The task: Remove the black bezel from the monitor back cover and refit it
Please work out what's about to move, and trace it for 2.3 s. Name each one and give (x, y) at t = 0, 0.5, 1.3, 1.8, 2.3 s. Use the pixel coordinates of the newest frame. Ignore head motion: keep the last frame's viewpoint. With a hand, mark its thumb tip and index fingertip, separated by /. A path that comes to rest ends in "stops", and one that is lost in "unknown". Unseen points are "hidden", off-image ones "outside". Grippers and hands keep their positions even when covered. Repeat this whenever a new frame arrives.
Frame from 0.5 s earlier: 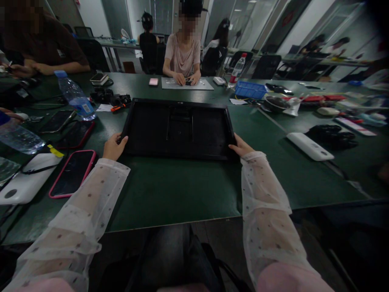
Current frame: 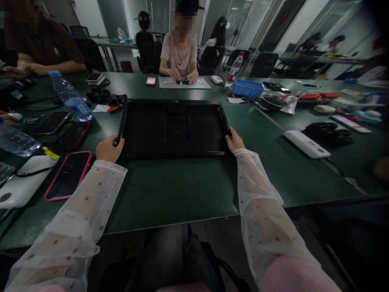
black rectangular monitor bezel: (175, 127) (176, 128) (172, 133) (177, 130) (233, 118)
black monitor back cover: (176, 129) (177, 130) (174, 133) (177, 131) (233, 119)
left hand: (123, 140)/(120, 138) (125, 141)/(123, 140) (121, 141)/(115, 146) (114, 138)/(116, 143) (114, 140)/(117, 142)
right hand: (221, 135)/(226, 125) (225, 136)/(227, 126) (221, 134)/(220, 125) (224, 134)/(228, 125) (262, 143)/(277, 136)

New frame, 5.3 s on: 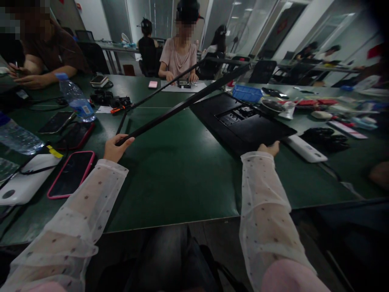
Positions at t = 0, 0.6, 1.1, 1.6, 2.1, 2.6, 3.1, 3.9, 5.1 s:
black rectangular monitor bezel: (179, 93) (181, 103) (176, 126) (178, 129) (177, 132) (173, 128) (173, 132) (174, 131) (238, 122)
black monitor back cover: hidden (176, 134) (176, 134) (176, 134) (176, 134) (176, 134) (176, 134) (174, 133) (238, 123)
left hand: (133, 138)/(130, 138) (135, 141)/(129, 138) (141, 150)/(135, 147) (139, 147)/(135, 151) (124, 141)/(124, 138) (120, 140)/(119, 139) (122, 143)/(118, 142) (121, 139)/(119, 139) (117, 139)/(115, 135)

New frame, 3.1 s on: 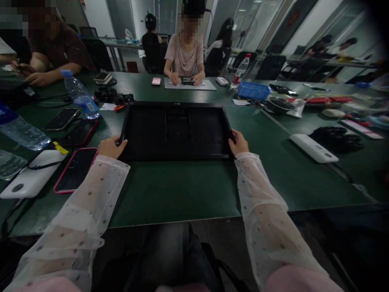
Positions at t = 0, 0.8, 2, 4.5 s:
black rectangular monitor bezel: (177, 130) (177, 129) (244, 120) (183, 125)
black monitor back cover: (177, 131) (177, 131) (244, 121) (262, 122)
left hand: (126, 141)/(122, 139) (125, 137)/(123, 136) (121, 136)/(119, 132) (143, 144)/(138, 143)
right hand: (228, 140)/(229, 129) (226, 139)/(229, 127) (264, 147)/(282, 141) (252, 133)/(260, 125)

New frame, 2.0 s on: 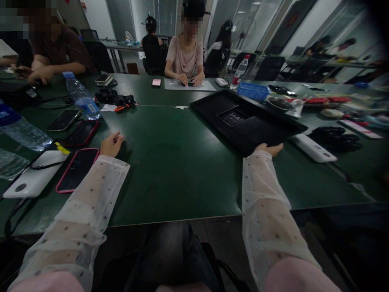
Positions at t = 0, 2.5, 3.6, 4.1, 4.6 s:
black rectangular monitor bezel: (243, 121) (183, 125) (192, 92) (182, 116) (181, 125)
black monitor back cover: (243, 122) (260, 122) (212, 123) (179, 132) (179, 132)
left hand: (122, 137)/(120, 133) (144, 145)/(139, 144) (136, 137)/(130, 135) (144, 143)/(138, 140) (148, 153)/(141, 152)
right hand: (263, 147)/(281, 141) (251, 133)/(259, 126) (245, 140)/(252, 131) (245, 125)/(237, 124) (231, 136)/(234, 123)

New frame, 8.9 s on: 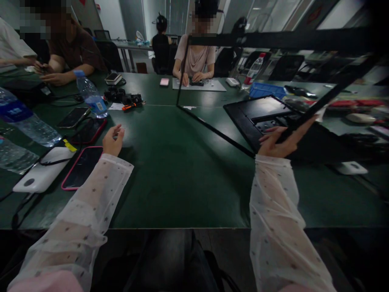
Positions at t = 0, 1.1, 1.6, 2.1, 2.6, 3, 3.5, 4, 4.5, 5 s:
black rectangular monitor bezel: hidden (190, 124) (194, 81) (202, 83) (186, 107) (185, 122) (184, 128) stops
black monitor back cover: (281, 128) (281, 128) (286, 129) (227, 129) (183, 130) stops
left hand: (124, 130)/(122, 126) (147, 146)/(144, 143) (140, 136)/(135, 134) (140, 136)/(135, 133) (145, 142)/(141, 137) (147, 150)/(143, 146) (145, 144)/(142, 145) (130, 139)/(129, 135) stops

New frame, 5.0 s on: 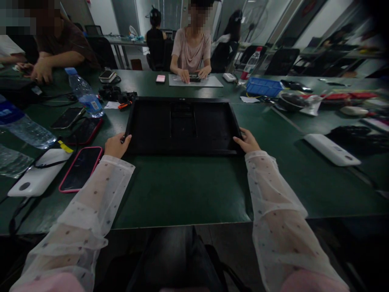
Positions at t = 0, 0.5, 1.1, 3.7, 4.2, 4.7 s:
black rectangular monitor bezel: (184, 126) (185, 127) (247, 117) (192, 125) (196, 77) (204, 70)
black monitor back cover: (184, 127) (185, 128) (247, 118) (285, 123) (289, 125) (234, 118)
left hand: (130, 136)/(128, 137) (129, 135)/(128, 136) (125, 136)/(127, 136) (150, 146)/(144, 144) (137, 133)/(133, 134) (134, 132)/(130, 131)
right hand: (230, 135)/(234, 126) (232, 135)/(237, 123) (273, 144)/(293, 142) (266, 120)/(260, 117) (298, 147)/(319, 140) (266, 138)/(276, 125)

